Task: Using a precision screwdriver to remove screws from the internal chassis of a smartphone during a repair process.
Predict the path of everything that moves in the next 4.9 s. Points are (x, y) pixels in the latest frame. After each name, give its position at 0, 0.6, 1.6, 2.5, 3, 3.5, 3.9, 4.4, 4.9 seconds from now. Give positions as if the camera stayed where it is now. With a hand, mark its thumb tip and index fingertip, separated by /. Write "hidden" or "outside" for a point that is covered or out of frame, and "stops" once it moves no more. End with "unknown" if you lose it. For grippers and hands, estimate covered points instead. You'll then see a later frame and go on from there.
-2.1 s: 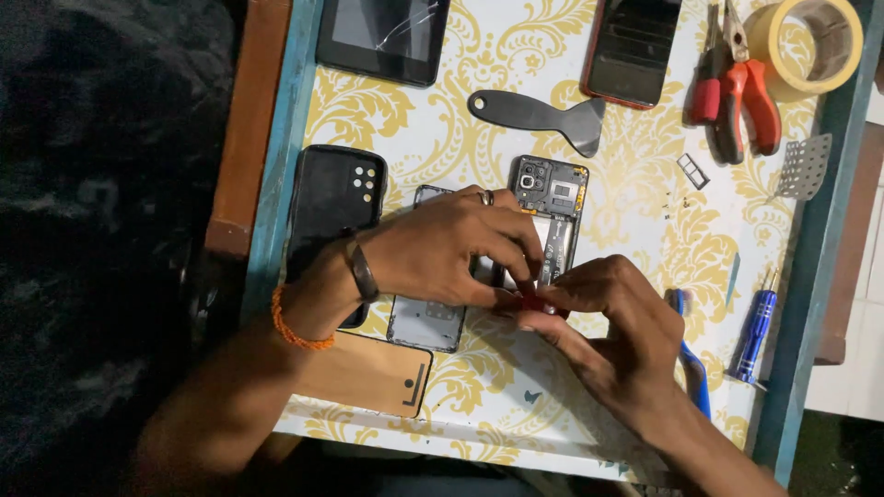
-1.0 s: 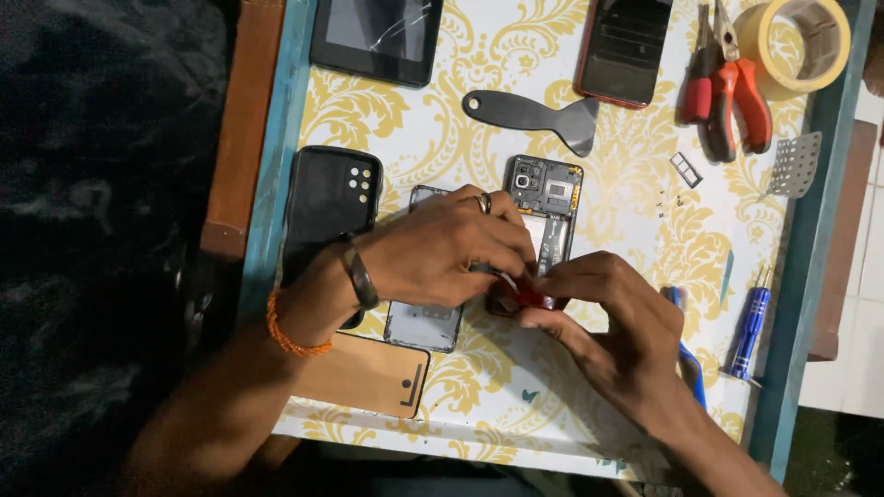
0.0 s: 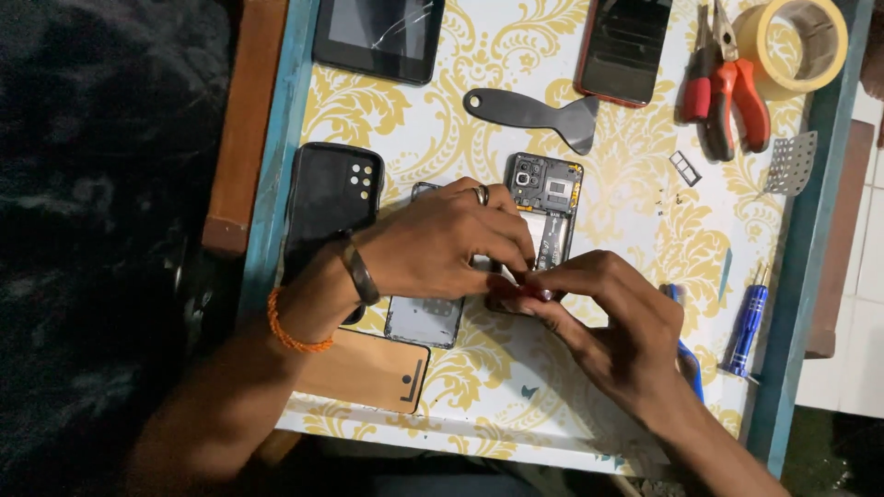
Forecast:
red-handled precision screwdriver: (533, 290) (525, 290) (526, 293) (758, 184) (745, 186) (705, 235) (666, 256) (664, 263) (656, 271)
tiny screw: hidden hidden hidden hidden (672, 185) (611, 241) (573, 264) stops
left hand: (519, 289)/(526, 282) (480, 269)/(504, 292) (509, 282)/(517, 289) (534, 207)/(528, 214) (532, 210)/(529, 214) (559, 231)/(555, 219) (584, 258)/(577, 243) (581, 253)/(562, 247) (581, 254)/(558, 252)
right hand: (520, 309)/(532, 283) (520, 319)/(527, 277) (522, 315)/(530, 281) (794, 177)/(789, 170) (772, 181)/(777, 169) (776, 225)/(756, 213) (731, 249)/(715, 236) (728, 258)/(717, 247) (711, 273)/(709, 256)

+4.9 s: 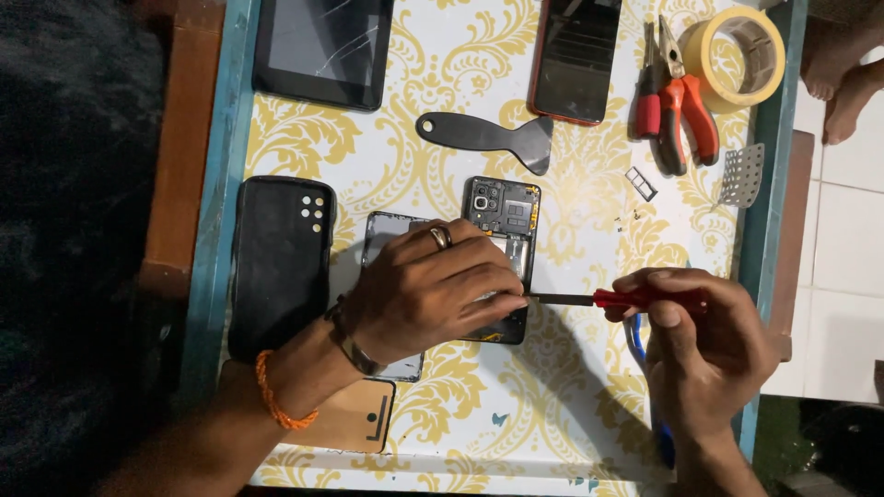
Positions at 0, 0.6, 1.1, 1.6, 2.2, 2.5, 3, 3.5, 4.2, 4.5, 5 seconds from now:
red-handled precision screwdriver: (612, 300) (607, 308) (600, 308) (603, 303) (572, 318) (519, 332) (503, 331) (484, 342) (481, 348) stops
left hand: (532, 293)/(510, 292) (530, 279)/(501, 287) (523, 286)/(499, 288) (516, 276)/(504, 284) (471, 261)/(487, 256) (458, 262)/(470, 260) (454, 262)/(469, 258) (450, 258)/(465, 255) (474, 347)/(466, 338) (460, 358)/(464, 347) (470, 362)/(477, 343)
right hand: (664, 302)/(663, 282) (659, 318)/(664, 295) (642, 319)/(657, 299) (649, 312)/(665, 298) (609, 319)/(618, 300) (531, 340)/(533, 315) (510, 342)/(515, 316) (479, 362)/(486, 332) (444, 376)/(484, 336) (490, 371)/(464, 344) (480, 375)/(483, 352)

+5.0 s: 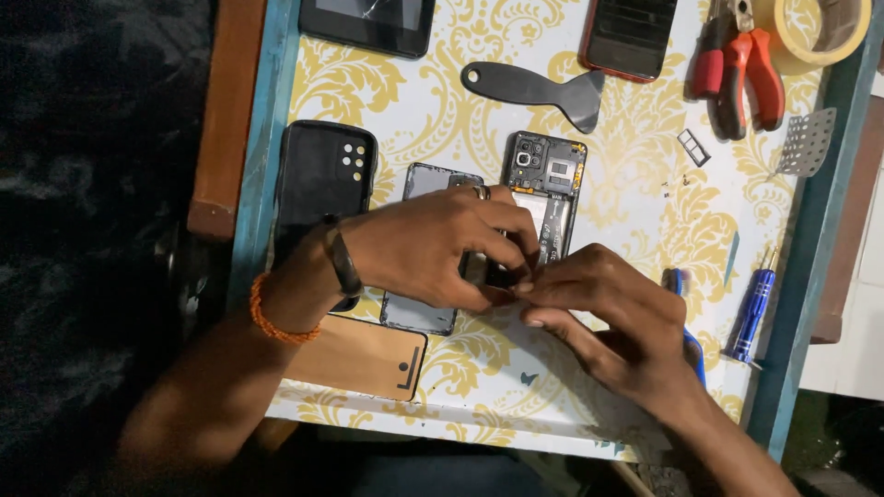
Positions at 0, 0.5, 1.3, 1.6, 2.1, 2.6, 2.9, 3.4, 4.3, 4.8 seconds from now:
left hand: (510, 312)/(518, 294) (510, 315)/(527, 288) (515, 323)/(529, 296) (494, 308)/(506, 302) (465, 269)/(494, 296) (473, 266)/(505, 297) (498, 289)/(507, 293) (524, 300)/(519, 290) (484, 272)/(499, 296) (505, 283)/(507, 300)
right hand: (525, 319)/(529, 297) (516, 326)/(547, 286) (519, 328)/(545, 289) (538, 317)/(527, 282) (527, 330)/(517, 292) (530, 323)/(521, 289) (511, 329)/(538, 292) (523, 327)/(546, 291) (520, 327)/(519, 299) (525, 325)/(518, 297)

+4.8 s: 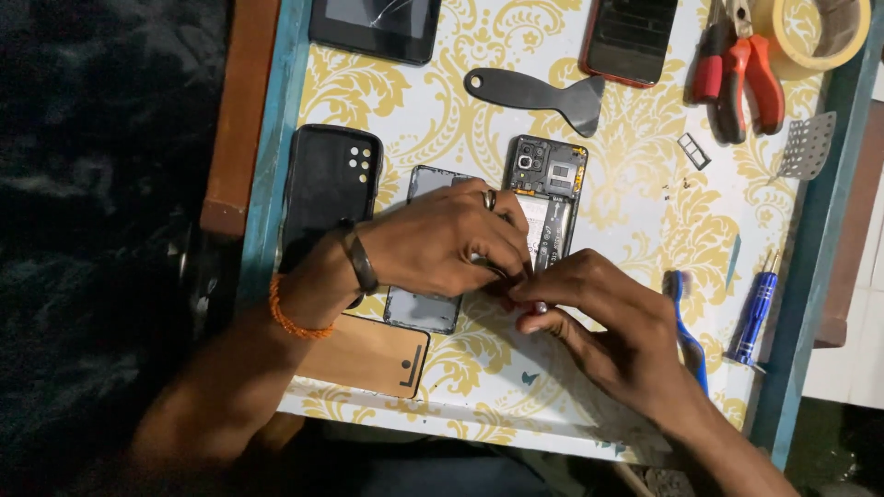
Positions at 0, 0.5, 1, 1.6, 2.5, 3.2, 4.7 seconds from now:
red-handled precision screwdriver: (528, 301) (526, 298) (652, 258) (780, 174) (766, 178) (762, 178) (729, 220)
tiny screw: hidden hidden hidden hidden hidden (691, 181) (633, 233)
left hand: (507, 281)/(509, 297) (480, 265)/(516, 294) (502, 212)/(552, 226) (515, 187)/(559, 192) (498, 190)/(547, 192) (526, 197)/(552, 200) (594, 235)/(586, 234)
right hand: (524, 319)/(517, 291) (513, 322)/(525, 292) (704, 269)/(702, 242) (855, 149)/(845, 152) (841, 156)/(830, 161) (813, 154)/(815, 161) (819, 189)/(800, 188)

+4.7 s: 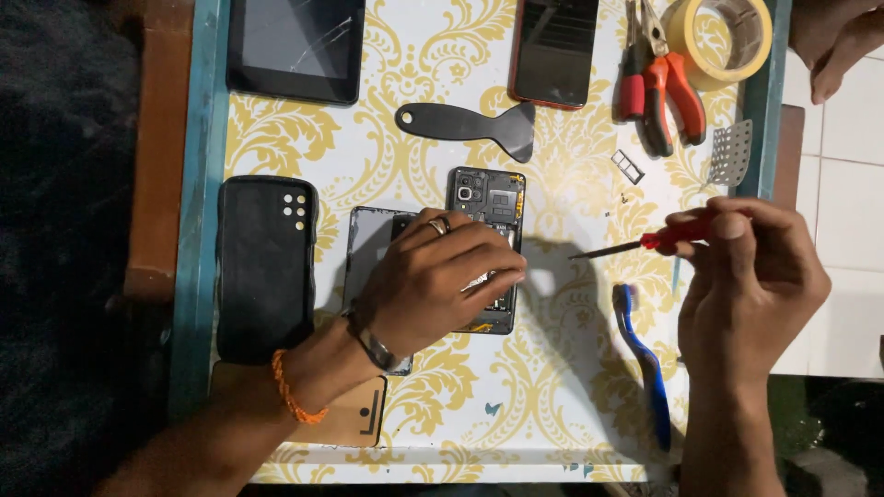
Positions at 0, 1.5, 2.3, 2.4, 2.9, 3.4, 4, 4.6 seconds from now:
red-handled precision screwdriver: (656, 240) (661, 262) (665, 326) (665, 332) (651, 341) (653, 347) (659, 356) (650, 362)
tiny screw: (570, 258) (564, 269) (556, 301) (554, 303) (546, 307) stops
left hand: (527, 269)/(519, 269) (540, 282)/(549, 248) (539, 303)/(543, 289) (532, 304)/(536, 287) (537, 316)/(542, 302) (549, 310)/(545, 294) stops
right hand: (730, 208)/(716, 205) (753, 252)/(735, 233) (765, 364)/(770, 333) (753, 351)/(784, 338) (739, 369)/(763, 354) (763, 320)/(695, 359) (781, 388)/(742, 369) (755, 419)/(769, 372)

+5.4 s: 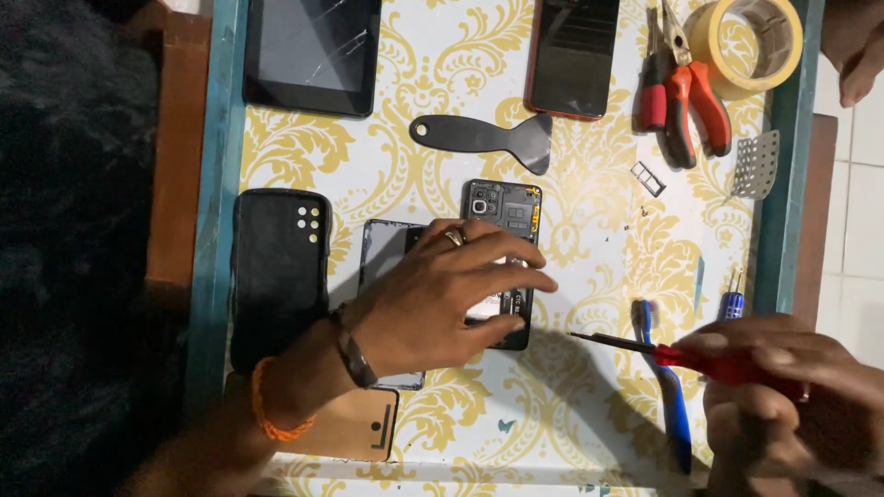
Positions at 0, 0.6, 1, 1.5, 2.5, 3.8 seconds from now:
red-handled precision screwdriver: (673, 356) (570, 348) (562, 347) (553, 358) (554, 370) (560, 382)
tiny screw: (572, 334) (521, 349) (521, 344) (518, 346) hidden hidden
left hand: (518, 318)/(549, 290) (487, 334)/(503, 328) (483, 334)/(505, 328) (477, 331)/(503, 330) (530, 365)/(555, 349) (473, 357)/(524, 283)
right hand: (762, 341)/(769, 356) (578, 364)/(590, 338) (563, 367)/(585, 341) (548, 381)/(566, 357) (570, 399)/(564, 368) (570, 424)/(579, 391)

